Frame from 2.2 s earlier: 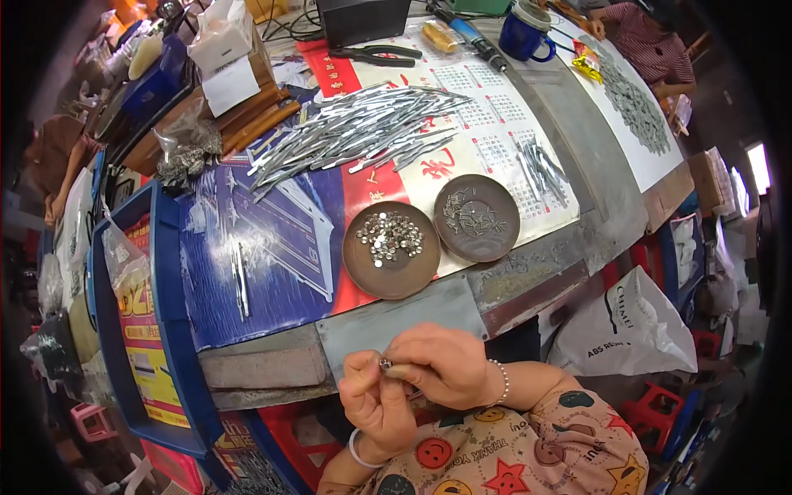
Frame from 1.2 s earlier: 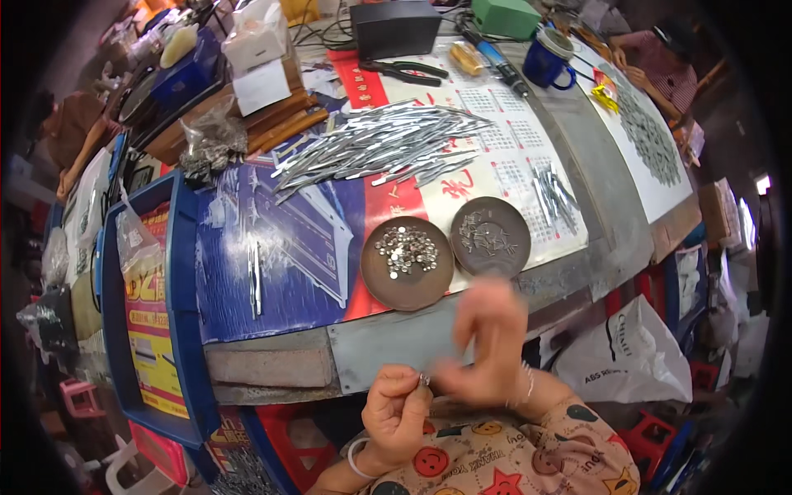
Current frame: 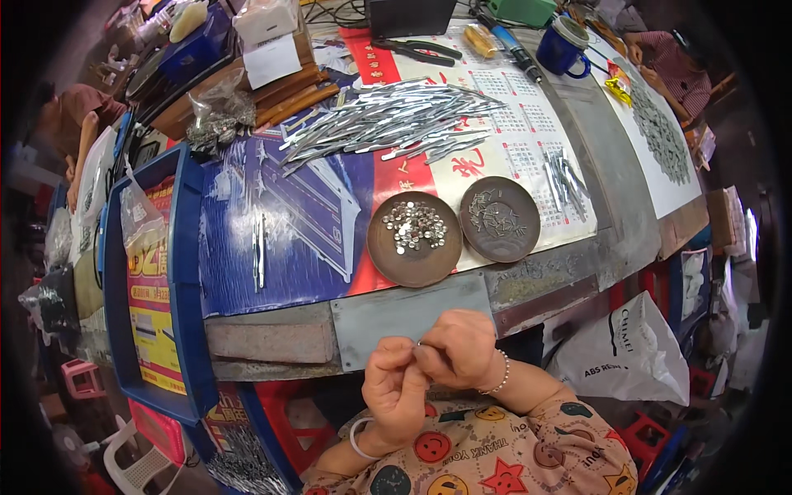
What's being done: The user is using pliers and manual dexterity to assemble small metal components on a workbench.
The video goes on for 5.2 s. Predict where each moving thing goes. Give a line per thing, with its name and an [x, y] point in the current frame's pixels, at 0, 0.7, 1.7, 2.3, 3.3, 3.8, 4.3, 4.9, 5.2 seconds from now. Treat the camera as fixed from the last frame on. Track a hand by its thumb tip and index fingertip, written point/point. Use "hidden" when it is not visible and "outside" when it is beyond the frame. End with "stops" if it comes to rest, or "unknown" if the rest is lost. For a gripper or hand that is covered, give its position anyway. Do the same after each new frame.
slim silver metal handle: [417, 346] [430, 343] [560, 168] hidden hidden hidden hidden hidden hidden
slim silver metal handle: hidden hidden hidden [467, 133] [433, 325] [423, 337] [439, 333] stops
left hand: [419, 364]/[407, 353] [424, 356]/[424, 351] [393, 304]/[396, 290] [453, 151]/[448, 145] [421, 334]/[436, 324] [413, 347]/[427, 338] [427, 343]/[442, 336] [430, 337]/[446, 334] [431, 331]/[444, 333]
right hand: [410, 349]/[426, 343] [464, 330]/[443, 346] [561, 180]/[566, 164] [535, 282]/[541, 274] [504, 231]/[510, 217] [510, 216]/[514, 209] [495, 241]/[501, 233] [446, 320]/[443, 326] [442, 314]/[441, 318]

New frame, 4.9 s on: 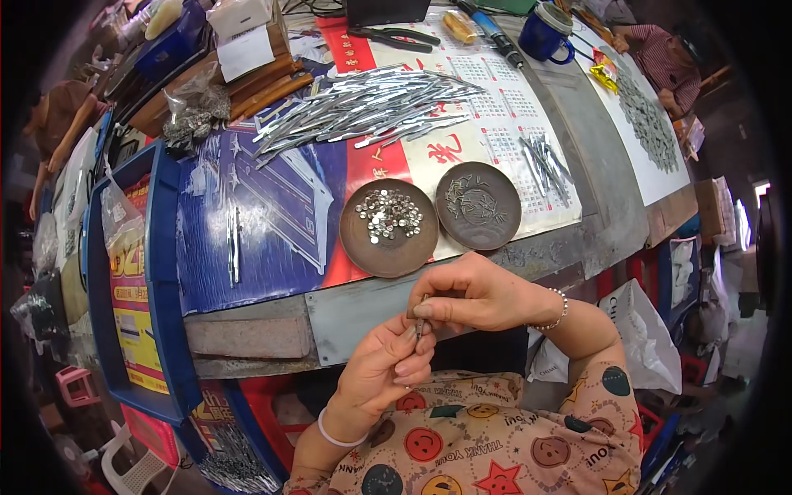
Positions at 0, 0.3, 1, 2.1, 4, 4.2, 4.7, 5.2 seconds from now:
slim silver metal handle: [420, 327] [419, 325] [422, 318] [420, 318] [404, 316] [409, 329] [415, 343] [413, 350]
left hand: [407, 330]/[425, 325] [409, 323]/[422, 325] [408, 325]/[421, 324] [408, 327]/[417, 327] [397, 329]/[395, 333] [399, 342]/[397, 347] [407, 354]/[403, 357] [407, 366]/[405, 366]
right hand: [423, 311]/[420, 317] [419, 305]/[419, 309] [494, 148]/[497, 142] [491, 231]/[489, 221] [408, 321]/[419, 315] [414, 340]/[424, 332] [417, 354]/[426, 344] [417, 360]/[427, 347]

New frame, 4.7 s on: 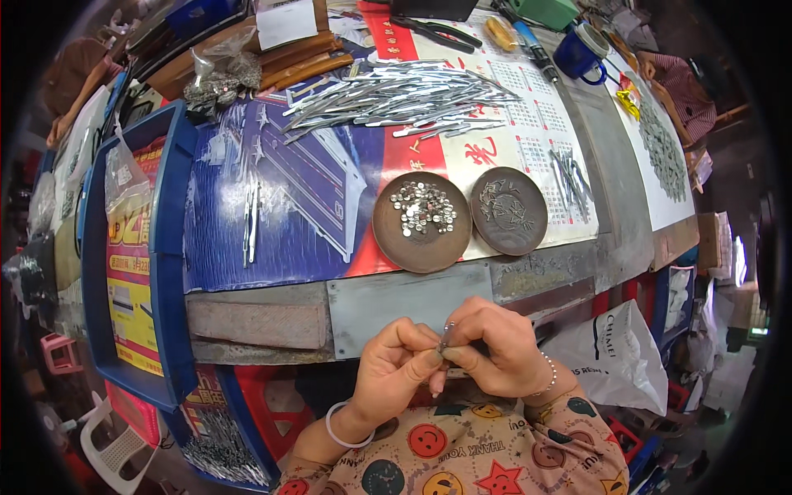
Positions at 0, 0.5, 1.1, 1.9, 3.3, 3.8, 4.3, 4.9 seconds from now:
slim silver metal handle: [444, 342] [442, 348] [440, 356] [437, 339] [417, 333] [395, 329] [392, 322] [403, 313]
left hand: [434, 353]/[429, 355] [436, 365]/[431, 365] [431, 370]/[429, 372] [431, 355]/[429, 361] [408, 348]/[420, 332] [389, 343]/[398, 331] [386, 337]/[395, 326] [398, 331]/[400, 313]
right hand: [445, 353]/[457, 343] [446, 359]/[458, 347] [442, 374]/[453, 363] [437, 341]/[446, 337] [448, 251]/[439, 233] [442, 265]/[430, 241] [435, 284]/[421, 256] [442, 339]/[442, 334]

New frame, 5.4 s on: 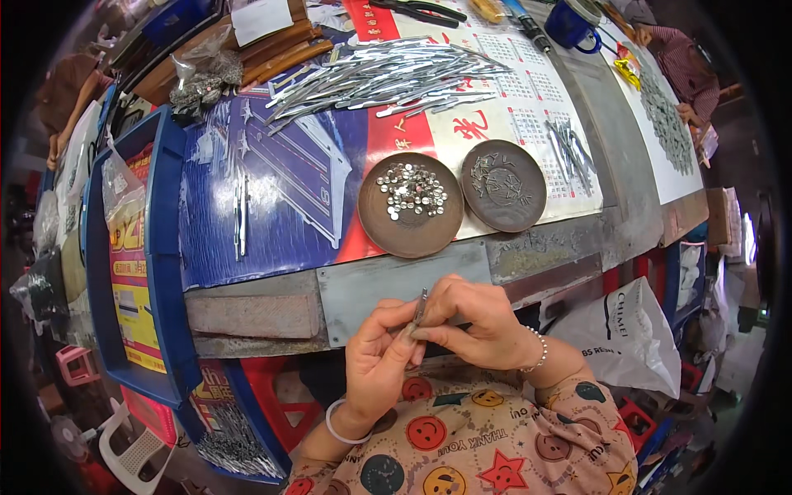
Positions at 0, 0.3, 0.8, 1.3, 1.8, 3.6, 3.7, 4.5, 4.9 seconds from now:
slim silver metal handle: [418, 313] [416, 320] [390, 321] [390, 326] [393, 324] [433, 381] [434, 390] [349, 378] [396, 414]
left hand: [415, 335]/[416, 306] [418, 340]/[418, 317] [410, 338]/[400, 319] [428, 340]/[422, 323] [433, 340]/[431, 321] [423, 366]/[419, 361] [423, 368]/[421, 365] [377, 374]/[363, 371] [402, 392]/[386, 378]
right hand: [421, 336]/[434, 326] [423, 331]/[435, 319] [409, 329]/[416, 314] [416, 331]/[436, 324] [424, 325]/[440, 325] [422, 359]/[438, 346] [421, 369]/[439, 359] [376, 387]/[399, 323] [396, 379]/[408, 374]

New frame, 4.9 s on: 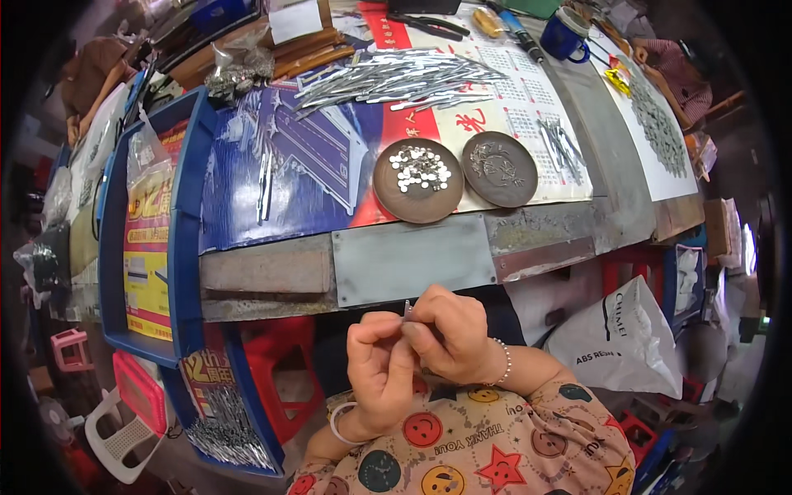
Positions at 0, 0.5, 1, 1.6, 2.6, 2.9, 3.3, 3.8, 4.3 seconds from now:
slim silver metal handle: [407, 313] [423, 337] [444, 367] [434, 290] [261, 183] stops
slim silver metal handle: hidden hidden hidden hidden hidden hidden [438, 99] [436, 142] [425, 300]
left hand: [407, 345]/[392, 326] [414, 363]/[402, 348] [417, 369]/[422, 356] [416, 314]/[439, 307] [241, 185]/[238, 179] [304, 148]/[307, 135] [424, 116]/[418, 111] [410, 159]/[405, 151] [428, 303]/[433, 279]
right hand: [402, 327]/[414, 321] [399, 345]/[421, 338] [468, 336]/[453, 352] [431, 281]/[436, 305] [478, 305]/[482, 292] [461, 337]/[444, 319] [489, 335]/[471, 319] [495, 274]/[497, 241] [430, 322]/[416, 307]

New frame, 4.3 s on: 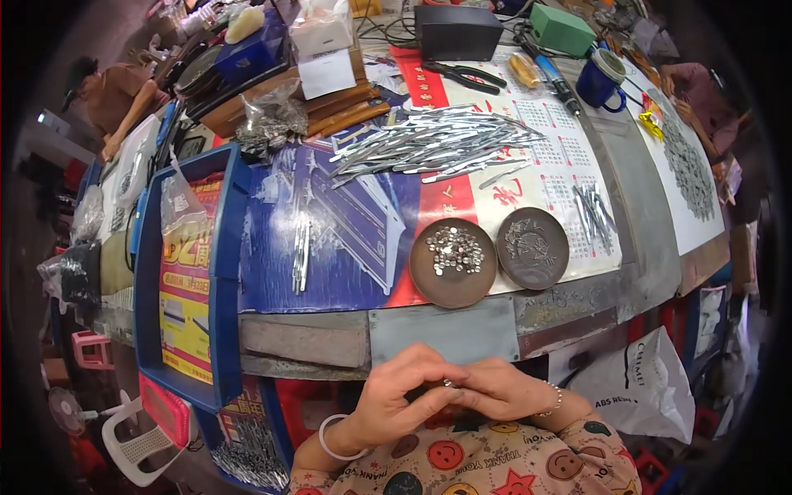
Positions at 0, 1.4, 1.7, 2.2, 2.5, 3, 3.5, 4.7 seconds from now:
slim silver metal handle: [448, 385] [445, 375] [451, 369] [454, 355] [454, 352] [444, 344] [451, 355] [457, 364]
left hand: [450, 390]/[457, 372] [440, 380]/[462, 372] [444, 371]/[461, 365] [444, 348]/[455, 353] [443, 344]/[456, 348] [431, 343]/[436, 350] [441, 361]/[442, 362] [445, 368]/[449, 371]
right hand: [452, 402]/[440, 387] [548, 246]/[552, 240] [548, 248]/[544, 238] [504, 323]/[509, 316] [469, 340]/[470, 338] [452, 341]/[455, 335] [456, 358]/[462, 347] [460, 367]/[470, 358]

